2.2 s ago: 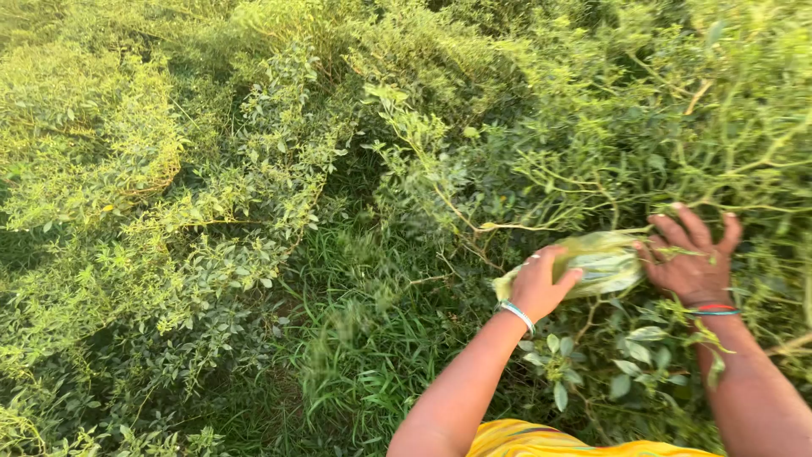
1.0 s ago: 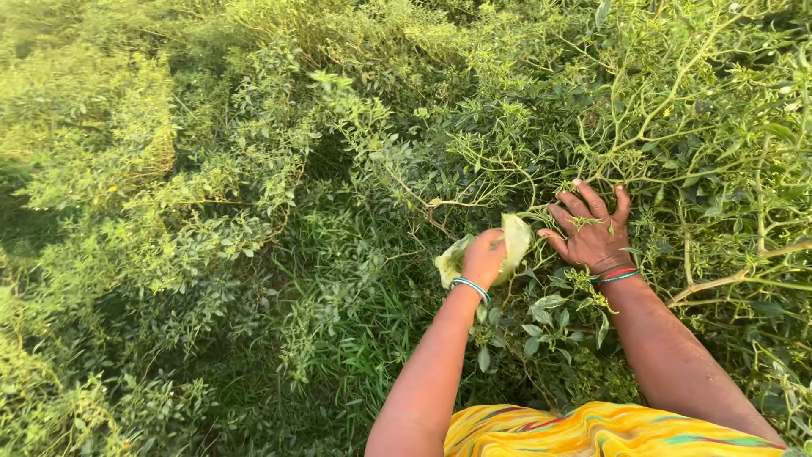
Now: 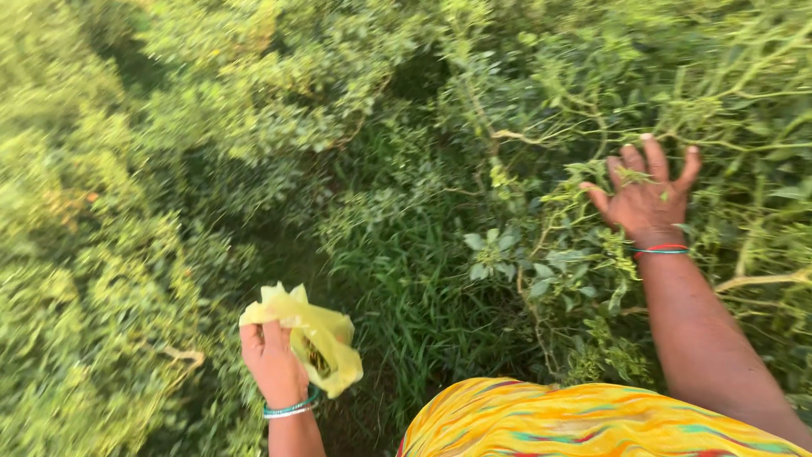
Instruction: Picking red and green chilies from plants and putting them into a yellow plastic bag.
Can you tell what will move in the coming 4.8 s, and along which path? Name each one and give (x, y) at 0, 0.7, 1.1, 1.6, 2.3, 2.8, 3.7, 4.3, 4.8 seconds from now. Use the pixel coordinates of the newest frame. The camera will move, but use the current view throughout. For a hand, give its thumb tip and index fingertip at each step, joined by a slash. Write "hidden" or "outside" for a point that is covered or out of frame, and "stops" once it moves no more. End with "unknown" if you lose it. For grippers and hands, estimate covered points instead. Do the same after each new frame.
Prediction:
yellow plastic bag: (312, 338) (261, 408) outside outside (38, 432) (114, 327) (176, 246) (202, 226) (198, 213)
left hand: (271, 311)/(270, 305) (204, 423)/(206, 412) outside outside outside (40, 339)/(5, 333) (118, 255)/(108, 234) (262, 313)/(257, 307) (163, 439)/(162, 408)
right hand: (594, 194)/(616, 159) (499, 198)/(521, 161) (475, 169)/(496, 142) (435, 170)/(445, 144) (237, 255)/(221, 225) (166, 312)/(166, 305) (182, 258)/(173, 262) (181, 211)/(176, 211) (185, 194)/(181, 194)

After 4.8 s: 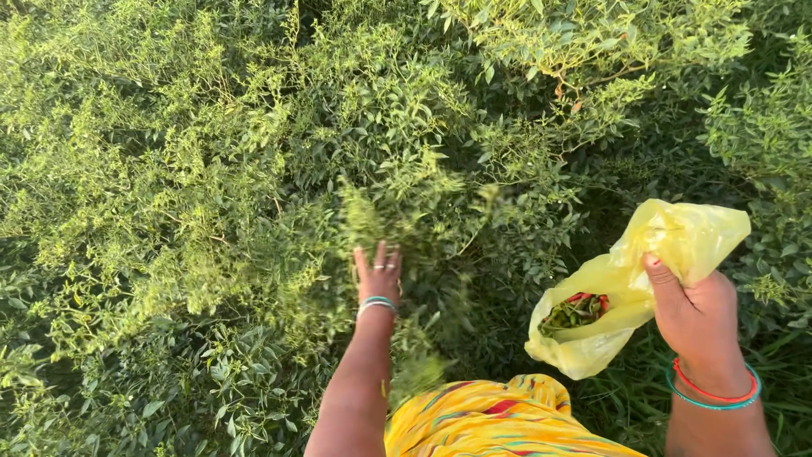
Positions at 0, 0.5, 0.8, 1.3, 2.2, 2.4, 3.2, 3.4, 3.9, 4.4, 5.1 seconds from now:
yellow plastic bag: (624, 286) (639, 289) (652, 284) (651, 282) (553, 223) (451, 186) (378, 133) (362, 122) (467, 204) (466, 165) (427, 198)
left hand: (380, 289)/(403, 266) (362, 297)/(373, 260) (379, 301)/(391, 258) (411, 302)/(389, 261) (343, 280)/(341, 267) (309, 267)/(311, 259) (374, 175)/(387, 173) (341, 144)/(343, 134) (402, 199)/(402, 201) (394, 161)/(399, 151) (375, 158)/(379, 156)
right hand: (651, 260)/(648, 246) (656, 261)/(656, 251) (685, 259)/(681, 249) (701, 259)/(697, 253) (596, 211)/(600, 182) (490, 171)/(487, 138) (356, 80)/(334, 75) (383, 59)/(365, 47) (512, 178)/(510, 182) (542, 170)/(540, 169) (472, 205)/(461, 164)

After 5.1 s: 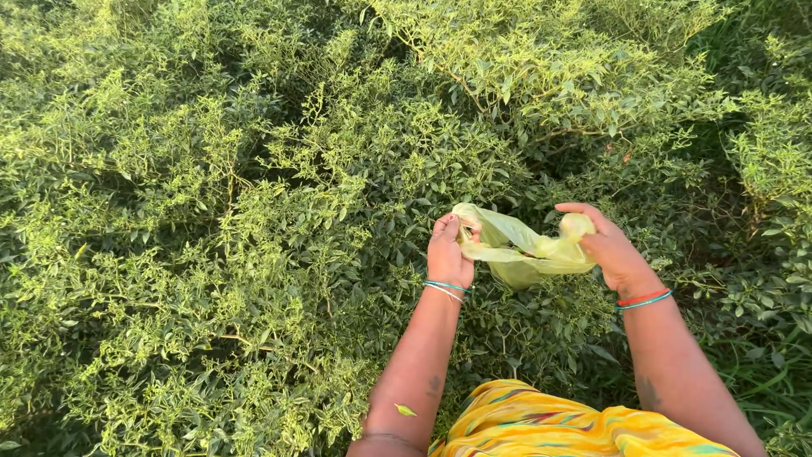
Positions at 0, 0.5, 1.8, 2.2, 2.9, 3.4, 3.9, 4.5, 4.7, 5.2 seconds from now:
yellow plastic bag: (523, 248) (538, 256) (558, 272) (602, 247) (694, 249) (723, 238) (783, 239) (740, 248) (734, 249) (701, 249)
left hand: (450, 218)/(454, 216) (461, 227)/(459, 221) (518, 250)/(508, 248) (549, 222)/(536, 221) (687, 198)/(685, 196) (701, 213)/(682, 198) (560, 345)/(562, 331) (444, 366)/(438, 336) (450, 361)/(442, 335) (457, 343)/(460, 333)
right hand: (580, 245)/(560, 209) (619, 235)/(601, 214) (602, 284)/(611, 272) (664, 214)/(652, 213) (696, 242)/(677, 214) (746, 230)/(723, 220) outside (803, 232)/(772, 235) (792, 230)/(762, 232) (752, 227)/(733, 226)

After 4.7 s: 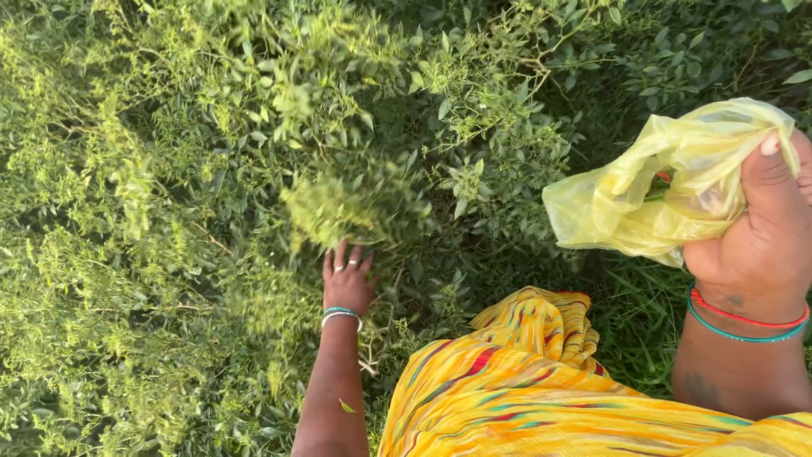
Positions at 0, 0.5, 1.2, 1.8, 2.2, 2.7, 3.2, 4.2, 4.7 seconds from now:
yellow plastic bag: (660, 184) (607, 185) (584, 194) (564, 251) (494, 305) (466, 362) (462, 428) (386, 269) (399, 283)
left hand: (375, 281)/(369, 253) (376, 264)/(379, 255) (355, 287)/(340, 260) (377, 319)/(364, 285) (336, 397)/(331, 388) (410, 337)/(373, 297) (350, 227)/(331, 226) (374, 322)/(354, 288) (388, 339)/(383, 314)
right hand: (766, 155)/(721, 150) (697, 149)/(673, 140) (657, 155)/(630, 150) (628, 241)/(607, 211) (551, 329)/(541, 275) (545, 389)/(520, 354) (523, 456)/(509, 424) (405, 252)/(402, 238) (419, 294)/(427, 249)

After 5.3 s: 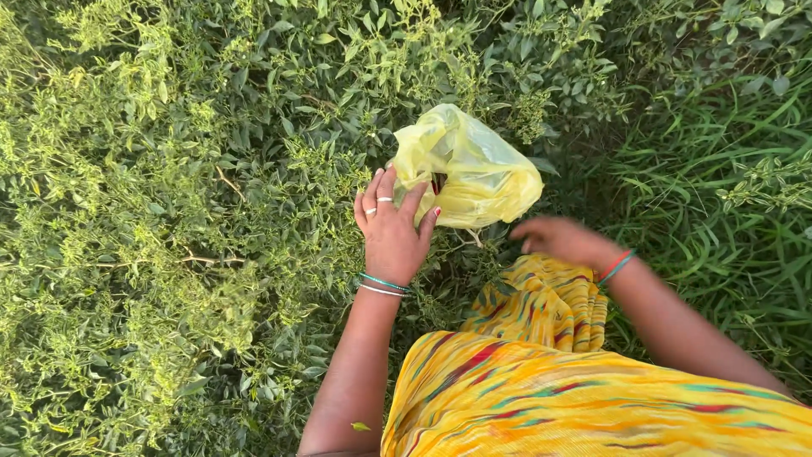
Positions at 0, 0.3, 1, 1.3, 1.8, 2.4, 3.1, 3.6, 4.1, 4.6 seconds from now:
yellow plastic bag: (467, 169) (463, 167) (459, 169) (440, 181) (450, 195) (454, 181) (483, 140) (462, 113) (433, 53) outside
left hand: (436, 210)/(424, 185) (432, 209)/(409, 178) (418, 198)/(393, 166) (394, 193)/(371, 169) (396, 186)/(393, 163) (421, 308)/(386, 273) (419, 164)/(354, 161) (409, 153)/(342, 148) (408, 168)/(367, 165) (406, 161)/(372, 155)
right hand: (526, 251)/(515, 233) (496, 276)/(506, 270) (454, 229)/(435, 196) (483, 202)/(475, 156) (460, 207)/(461, 127) (447, 131)/(443, 127) (510, 89)/(501, 79) (461, 48)/(445, 36) outside outside

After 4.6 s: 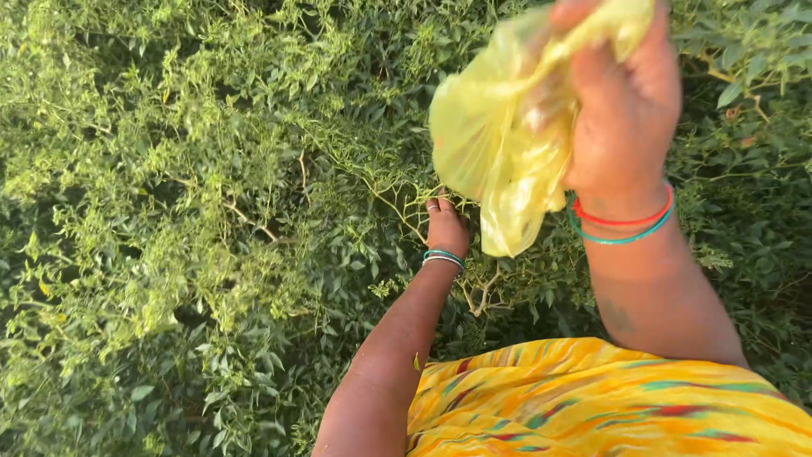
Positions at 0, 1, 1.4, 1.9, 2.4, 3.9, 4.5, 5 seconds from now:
yellow plastic bag: (514, 121) (474, 191) (490, 180) (552, 145) (562, 150) (529, 169) (526, 171) (524, 174)
left hand: (462, 217)/(440, 192) (476, 195)/(477, 181) (479, 235)/(472, 210) (479, 270)/(482, 263) (492, 279)/(496, 273) (453, 261)/(465, 266) (427, 255)/(438, 263) (470, 288)/(453, 292)
right hand: (605, 29)/(590, 21) (492, 228)/(497, 181) (505, 196)/(507, 175) (539, 158)/(548, 137) (552, 164)/(558, 146) (526, 190)/(535, 170) stops

